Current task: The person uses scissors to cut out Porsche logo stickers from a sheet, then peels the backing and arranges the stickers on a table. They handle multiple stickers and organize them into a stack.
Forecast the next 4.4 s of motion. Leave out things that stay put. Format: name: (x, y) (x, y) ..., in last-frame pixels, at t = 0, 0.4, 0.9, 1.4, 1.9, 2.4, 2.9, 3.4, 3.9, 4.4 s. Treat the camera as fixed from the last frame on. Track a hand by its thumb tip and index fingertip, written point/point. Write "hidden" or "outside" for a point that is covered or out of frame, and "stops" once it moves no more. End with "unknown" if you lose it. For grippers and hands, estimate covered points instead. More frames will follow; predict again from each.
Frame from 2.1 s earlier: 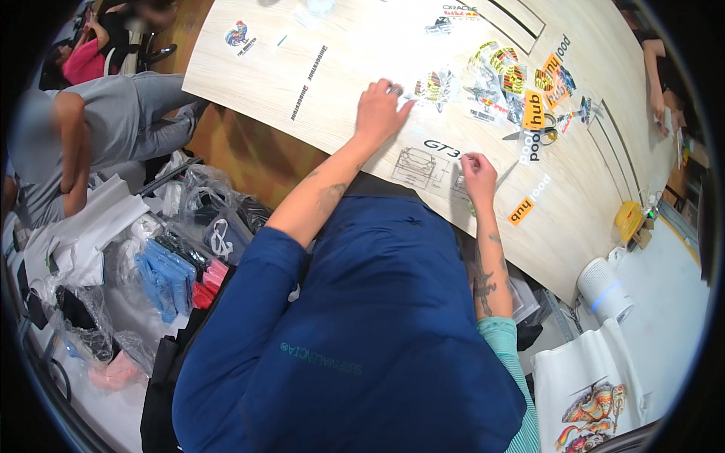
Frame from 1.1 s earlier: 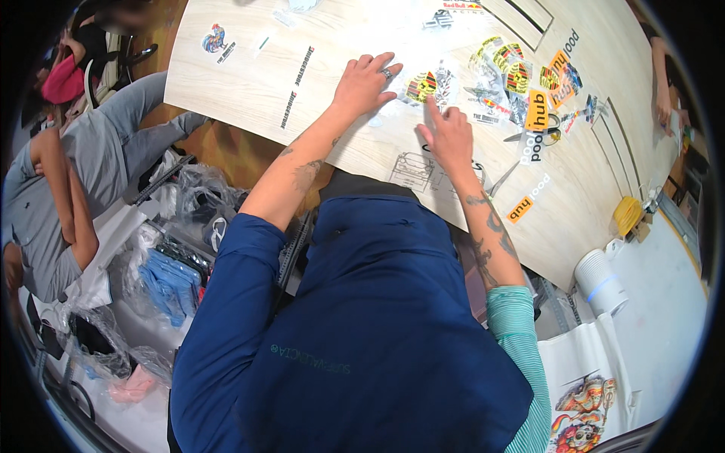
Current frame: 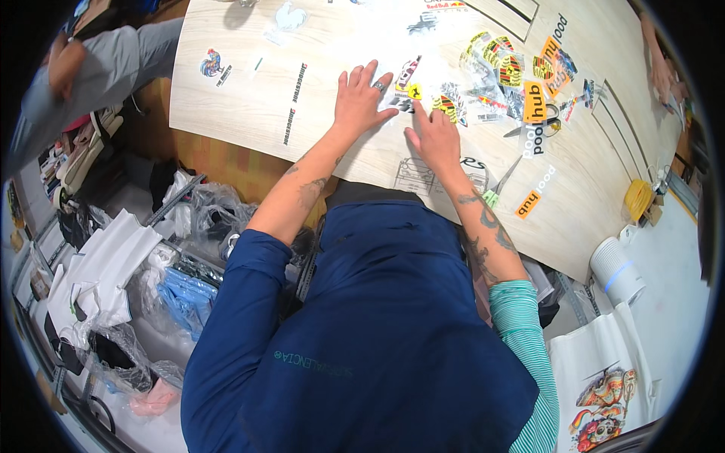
yellow Ferrari logo sticker: (415, 93) (419, 94) (415, 112) (408, 106) (410, 109) (424, 121) (429, 130) (448, 159) (527, 201) (396, 269)
stack of Porsche crest stickers: hidden hidden hidden hidden hidden hidden hidden (375, 193) (283, 175) (378, 228)
small red and white sticker: (407, 72) (407, 72) (405, 77) (384, 69) stops
left hand: (394, 108)/(392, 75) (379, 100)/(385, 73) (404, 122)/(408, 86) (396, 102)/(385, 69) (405, 129)/(396, 103) (402, 114)/(404, 111) (398, 129)/(395, 93) (381, 228)/(328, 120) (260, 176)/(332, 113) (366, 200)/(405, 209)
right hand: (409, 133)/(417, 103) (417, 136)/(428, 108) (417, 133)/(422, 108) (414, 118)/(418, 87) (411, 110)/(422, 95) (417, 116)/(427, 106) (448, 155)/(452, 128) (477, 204)/(473, 169) (521, 230)/(496, 208) (430, 252)/(409, 261)

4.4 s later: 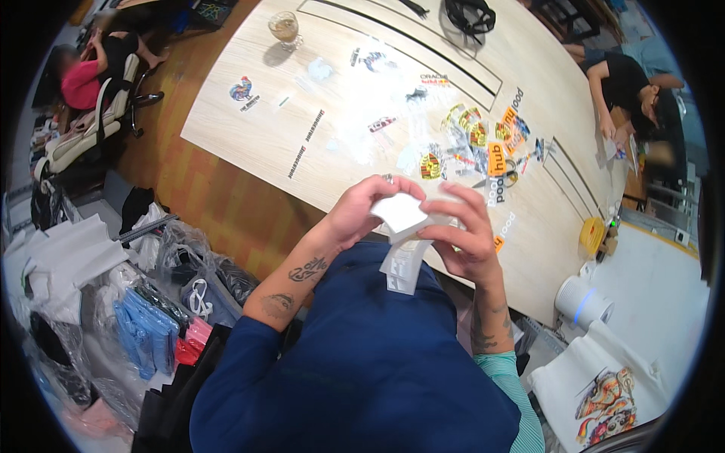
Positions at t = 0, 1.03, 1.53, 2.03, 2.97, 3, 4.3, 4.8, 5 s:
yellow Ferrari logo sticker: (406, 260) (447, 204) (455, 193) stops
stack of Porsche crest stickers: (399, 213) (373, 164) (388, 137) (428, 121) (457, 146) (459, 151) (433, 173) (416, 162) (395, 178)
Porsche GT3RS crest sticker: (431, 165) (430, 167) (436, 162) (468, 133) (462, 149) (463, 153) (436, 176) (418, 163) (396, 178)
left hand: (393, 188)/(420, 198) (354, 163)/(356, 164) (372, 142)/(371, 147) (421, 136)/(423, 137) (440, 173)/(440, 171) (435, 175)/(436, 174) (399, 193)/(408, 188) (400, 164)/(419, 147) (410, 181)/(421, 143)
right hand: (437, 237)/(426, 234) (435, 177)/(441, 156) (438, 161)/(441, 153) (487, 148)/(483, 139) (490, 176)/(485, 152) (482, 177)/(476, 153) (457, 189)/(435, 199) (445, 175)/(423, 193) (423, 186)/(406, 204)

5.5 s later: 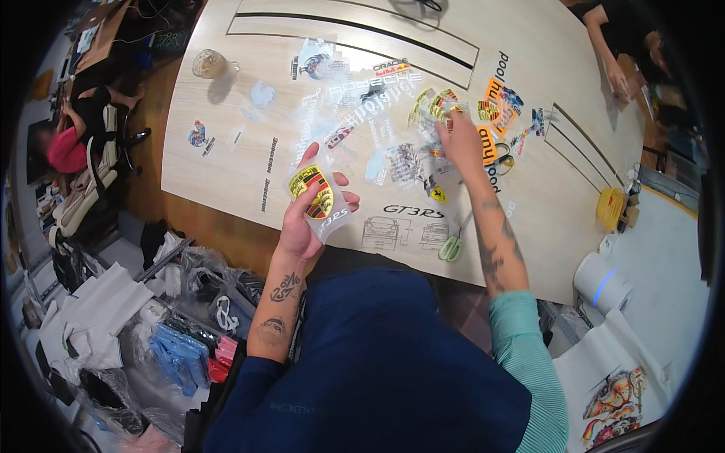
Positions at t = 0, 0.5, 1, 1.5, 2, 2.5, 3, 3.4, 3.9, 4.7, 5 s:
stack of Porsche crest stickers: (314, 195) (319, 188) (325, 177) (353, 176) (347, 229) (345, 235) (328, 237) (327, 257) (330, 261) (363, 252) (370, 258)
Porsche GT3RS crest sticker: (314, 195) (319, 188) (325, 177) (353, 176) hidden hidden hidden (327, 257) (330, 261) hidden hidden
bunch of Porsche crest stickers: (453, 116) (447, 112) (460, 104) (420, 206) (374, 254) (386, 274) (389, 296) (395, 307) (410, 314) (420, 298) (443, 286)
left hand: (313, 184)/(317, 150) (322, 175)/(330, 150) (328, 155)/(337, 134) (326, 139)/(372, 125) (378, 237)/(371, 173) (389, 249)/(381, 207) (389, 268)/(378, 220) (375, 275)/(367, 234) (362, 267)/(374, 226) (357, 238)/(402, 226) (366, 279)/(396, 245)
right hand: (435, 125)/(450, 113) (437, 117)/(448, 99) (462, 107)/(465, 105) (430, 179)/(430, 161) (390, 227)/(399, 204) (413, 242)/(413, 233) (419, 259)/(421, 246) (422, 270)/(421, 255) (442, 275)/(442, 247) (451, 267)/(459, 248) (470, 273)/(476, 247)

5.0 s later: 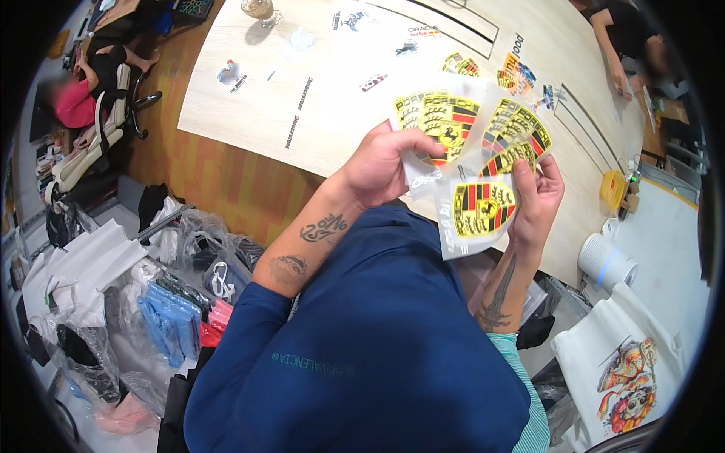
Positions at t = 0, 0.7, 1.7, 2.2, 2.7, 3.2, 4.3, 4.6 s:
stack of Porsche crest stickers: (436, 129) (445, 128) (467, 141) (452, 141) (455, 147) (471, 143) (454, 130) (440, 105)
bunch of Porsche crest stickers: (498, 170) (508, 187) (514, 192) (490, 187) (490, 198) (504, 198) (523, 149) (497, 149)
left hand: (434, 144)/(457, 123) (497, 169)/(489, 129) (480, 168)/(492, 145) (458, 126)/(491, 140) (480, 160)/(490, 154) (497, 163)/(501, 150) (480, 158)/(483, 124) (486, 148)/(472, 107)
right hand: (518, 164)/(519, 145) (529, 177)/(529, 164) (533, 180)/(531, 171) (508, 175)/(507, 166) (504, 184)/(508, 174) (518, 184)/(528, 170) (580, 137)/(565, 140) (526, 159)/(525, 148)

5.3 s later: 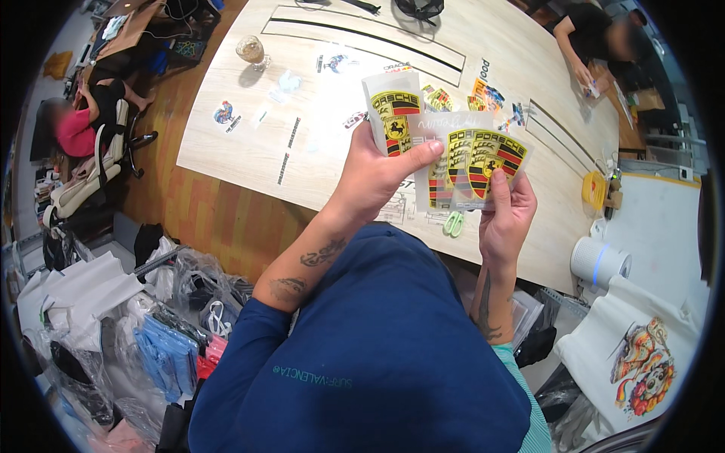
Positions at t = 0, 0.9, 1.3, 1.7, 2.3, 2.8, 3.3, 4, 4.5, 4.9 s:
stack of Porsche crest stickers: (395, 119) (372, 124) (366, 131) (367, 126) (425, 188) (438, 193) (411, 163) (407, 144) (424, 138) (407, 144)
bunch of Porsche crest stickers: (476, 163) (465, 159) (477, 149) (469, 159) (521, 168) (482, 168) (491, 166) (502, 143) (424, 138) (407, 144)
left hand: (441, 148)/(430, 113) (417, 147)/(401, 113) (410, 165)/(398, 128) (412, 150)/(399, 116) (453, 220)/(448, 194) (472, 223)/(466, 191) (453, 184)/(445, 154) (398, 134)/(432, 124) (425, 144)/(439, 130) (409, 133)/(430, 122)
right hand: (498, 172)/(492, 155) (487, 168)/(476, 154) (506, 153)/(501, 139) (492, 166)/(487, 154) (535, 166)/(532, 151) (502, 161)/(493, 147) (506, 181)/(502, 171) (513, 158)/(508, 135) (433, 150)/(457, 118) (446, 166)/(428, 154)

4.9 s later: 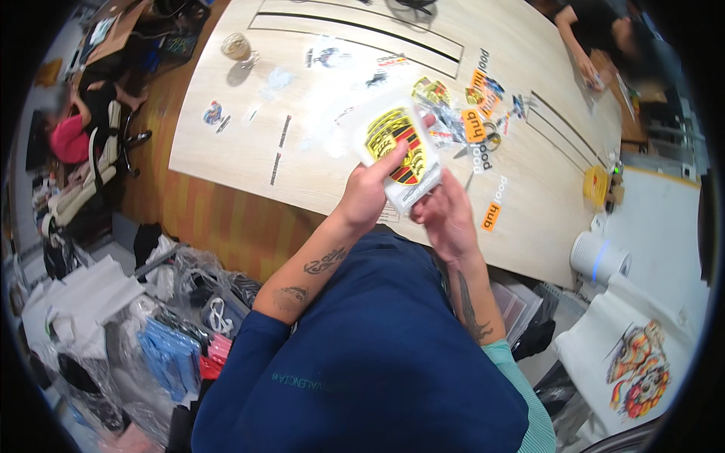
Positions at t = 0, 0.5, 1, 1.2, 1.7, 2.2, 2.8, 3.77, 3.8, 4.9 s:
stack of Porsche crest stickers: (398, 151) (398, 147) (396, 141) (367, 126) (328, 132) (338, 123) (336, 131) (329, 148) (328, 145) (407, 155)
bunch of Porsche crest stickers: (398, 151) (398, 147) (396, 141) (367, 126) (328, 132) (338, 123) (336, 131) (329, 148) (328, 145) hidden
bunch of Porsche crest stickers: (431, 91) (431, 91) (431, 91) (431, 91) (427, 87) (421, 101) (420, 101) (448, 86) (454, 86) (455, 165)
left hand: (399, 140)/(423, 125) (424, 159)/(391, 91) (425, 162)/(381, 96) (391, 131)/(374, 95) (338, 130)/(338, 117) (351, 121)/(351, 111) (351, 131)/(347, 119) (345, 143)/(340, 125) (345, 141)/(339, 122) (438, 177)/(434, 148)
right hand: (440, 174)/(421, 159) (420, 163)/(405, 161) (404, 151)/(394, 146) (399, 161)/(391, 163) (431, 90)/(441, 71) (429, 112)/(432, 96) (423, 116)/(429, 94) (444, 86)/(445, 84) (451, 81)/(452, 79) (464, 180)/(465, 161)

